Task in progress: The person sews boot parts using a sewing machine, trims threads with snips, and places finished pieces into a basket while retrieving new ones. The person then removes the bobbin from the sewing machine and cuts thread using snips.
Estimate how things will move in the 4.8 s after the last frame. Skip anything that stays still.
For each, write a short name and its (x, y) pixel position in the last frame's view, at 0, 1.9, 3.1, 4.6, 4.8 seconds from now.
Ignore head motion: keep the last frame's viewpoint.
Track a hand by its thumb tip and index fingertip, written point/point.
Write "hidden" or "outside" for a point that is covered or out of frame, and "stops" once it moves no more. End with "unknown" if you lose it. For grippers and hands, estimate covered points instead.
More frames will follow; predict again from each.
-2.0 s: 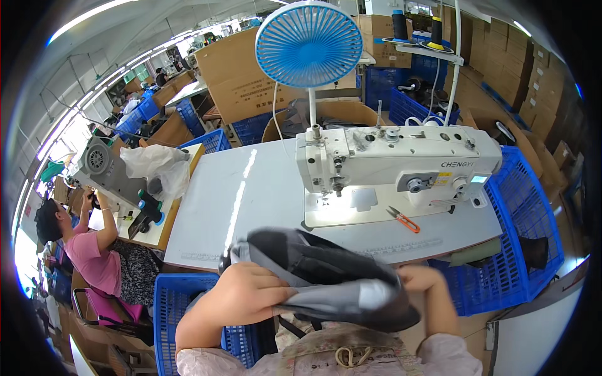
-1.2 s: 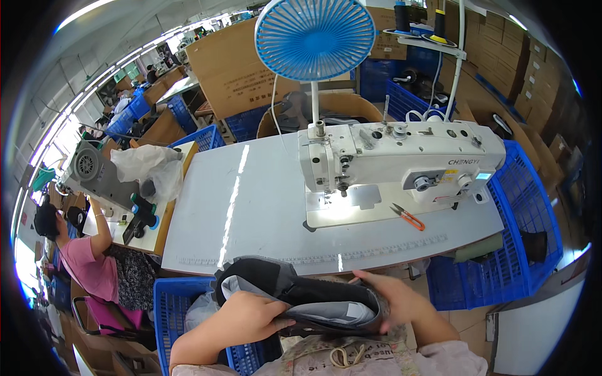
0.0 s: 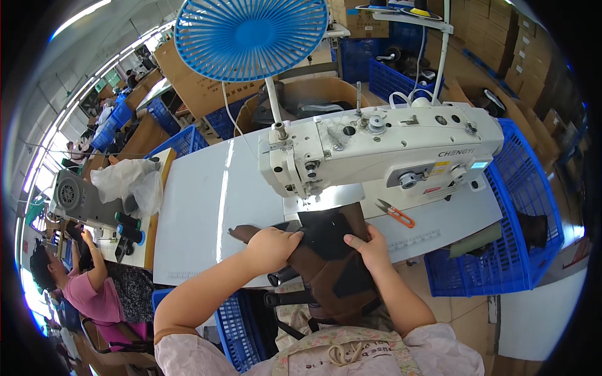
left hand: (284, 256)/(300, 233) (290, 255)/(304, 231) (288, 232)/(299, 222) stops
right hand: (345, 236)/(351, 225) (307, 259)/(321, 233) (305, 235)/(308, 208) (306, 235)/(314, 213) (306, 236)/(314, 214)

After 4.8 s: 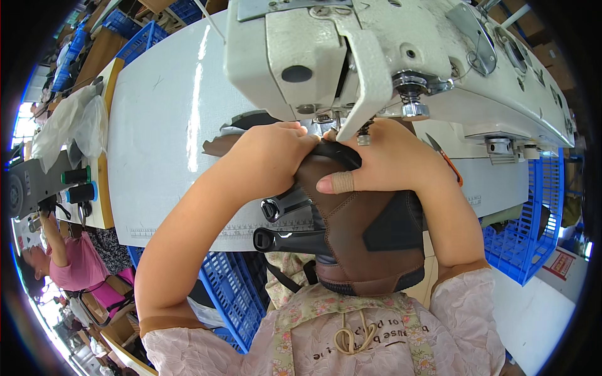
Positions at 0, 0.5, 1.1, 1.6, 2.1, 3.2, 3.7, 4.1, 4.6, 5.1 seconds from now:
brown and black boot upper: (360, 214) (360, 215) (364, 217) (364, 213) (361, 198) (352, 190) (353, 188) (323, 229) (319, 270) (330, 291)
orange thread snips: (446, 161) (446, 161) (446, 161) (446, 161) (446, 161) (446, 161) (446, 161) (446, 161) (443, 161) (402, 241)
left hand: (284, 170)/(303, 150) (287, 166)/(310, 144) (284, 167)/(310, 145) (281, 164)/(308, 141) (276, 152)/(295, 136) (286, 137)/(301, 124) (282, 139)/(297, 128) (275, 213)/(296, 180) (271, 269)/(285, 255) (285, 296)/(301, 285)
right hand: (324, 193)/(331, 141) (321, 193)/(350, 150) (334, 201)/(362, 151) (344, 194)/(369, 149) (336, 178)/(357, 142) (335, 164)/(343, 128) (332, 164)/(344, 129) (326, 264)/(338, 184) (447, 165)/(451, 157) (392, 260)/(388, 230)

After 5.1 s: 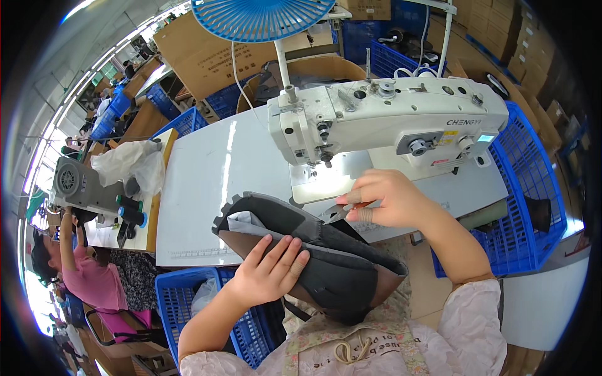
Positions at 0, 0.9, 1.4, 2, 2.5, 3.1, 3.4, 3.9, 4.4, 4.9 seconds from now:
brown and black boot upper: (322, 261) (206, 212) hidden hidden hidden hidden hidden hidden hidden hidden
brown and black boot upper: (536, 213) (536, 213) (536, 213) (536, 213) (523, 211) (564, 182) (567, 178) (481, 234) (500, 272) (463, 280)
orange thread snips: (354, 206) (392, 188) (396, 198) (402, 182) stops
left hand: (291, 266)/(301, 253) (181, 244)/(165, 221) (250, 98)/(245, 90) (302, 254)/(309, 246) (400, 238)/(413, 219) (406, 233)/(418, 217) (409, 238)/(418, 217) (484, 214)/(485, 213) (461, 266)/(481, 220) (434, 285)/(436, 228)
right hand: (350, 217)/(344, 201) (391, 194)/(394, 182) (390, 195)/(395, 185) (451, 182)/(452, 181) (545, 216)/(549, 216) (572, 189)/(575, 190) unknown

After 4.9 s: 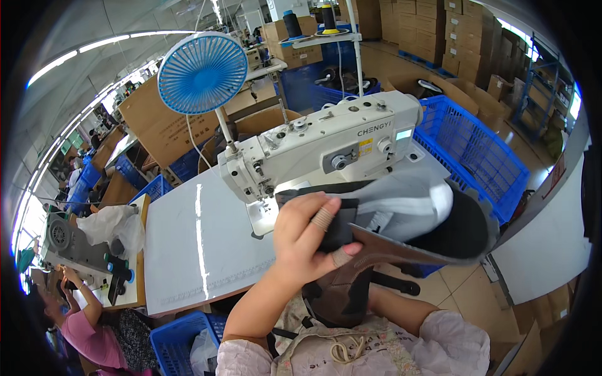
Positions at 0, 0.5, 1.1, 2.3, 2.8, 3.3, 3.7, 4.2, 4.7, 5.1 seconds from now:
brown and black boot upper: (381, 235) (314, 251) (292, 246) (243, 306) (259, 301) (290, 255) (292, 253) (296, 256) (299, 264) (301, 263)
left hand: (361, 249)/(334, 201) (274, 281)/(261, 252) (271, 300)/(260, 288) (279, 341)/(242, 350) (263, 305)/(238, 322) (254, 260)/(260, 225) (257, 258)/(265, 225) (261, 260)/(270, 243) (264, 260)/(272, 242) (269, 234)/(259, 231)

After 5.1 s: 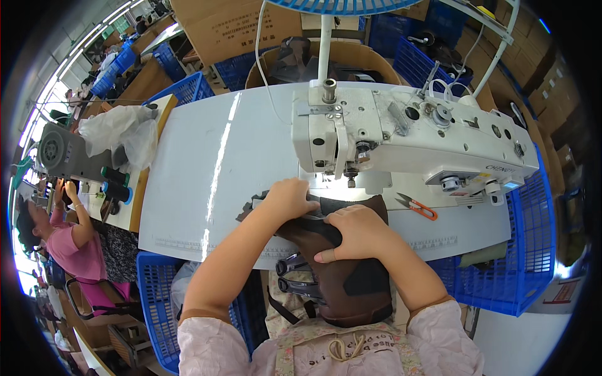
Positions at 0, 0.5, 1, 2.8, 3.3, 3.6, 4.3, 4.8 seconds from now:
brown and black boot upper: (339, 260) (338, 256) (339, 257) (345, 241) stops
left hand: (313, 206)/(302, 193) (312, 206)/(297, 199) (312, 204)/(298, 198) (318, 174)/(318, 162) (320, 169)/(322, 157) (317, 169)/(320, 158) (315, 177)/(315, 164) (317, 177)/(317, 166)
right hand: (320, 258)/(336, 227) (321, 260)/(339, 226) (322, 263)/(332, 220) (326, 227)/(341, 186) (326, 227)/(344, 194) (327, 229)/(346, 196) (325, 230)/(354, 206) (326, 230)/(353, 206)

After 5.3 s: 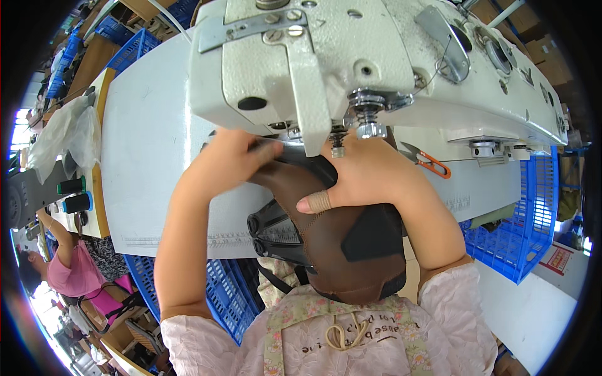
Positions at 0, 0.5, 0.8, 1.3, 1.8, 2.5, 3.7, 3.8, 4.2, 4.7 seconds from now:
brown and black boot upper: (339, 221) (340, 223) (337, 224) (337, 223) (336, 210) (334, 204) (286, 242) (277, 246) (271, 274) (287, 302)
orange thread snips: (427, 161) (427, 161) (427, 161) (427, 161) (427, 161) (427, 161) (427, 161) (427, 161) (422, 155) (364, 226)
left hand: (275, 152)/(273, 132) (270, 188)/(301, 159) (267, 181)/(294, 162) (263, 177)/(290, 163) (259, 168)/(278, 151) (259, 163)/(285, 141) (228, 218)/(252, 191) (221, 224)/(241, 199) (223, 277)/(240, 260) (247, 311)/(269, 301)
right hand: (306, 211)/(342, 165) (308, 210)/(338, 162) (328, 214)/(332, 152) (325, 204)/(333, 151) (321, 188)/(331, 139) (320, 183)/(322, 135) (281, 256)/(289, 181) (278, 256)/(279, 188) (434, 165)/(438, 151) (377, 240)/(365, 212)

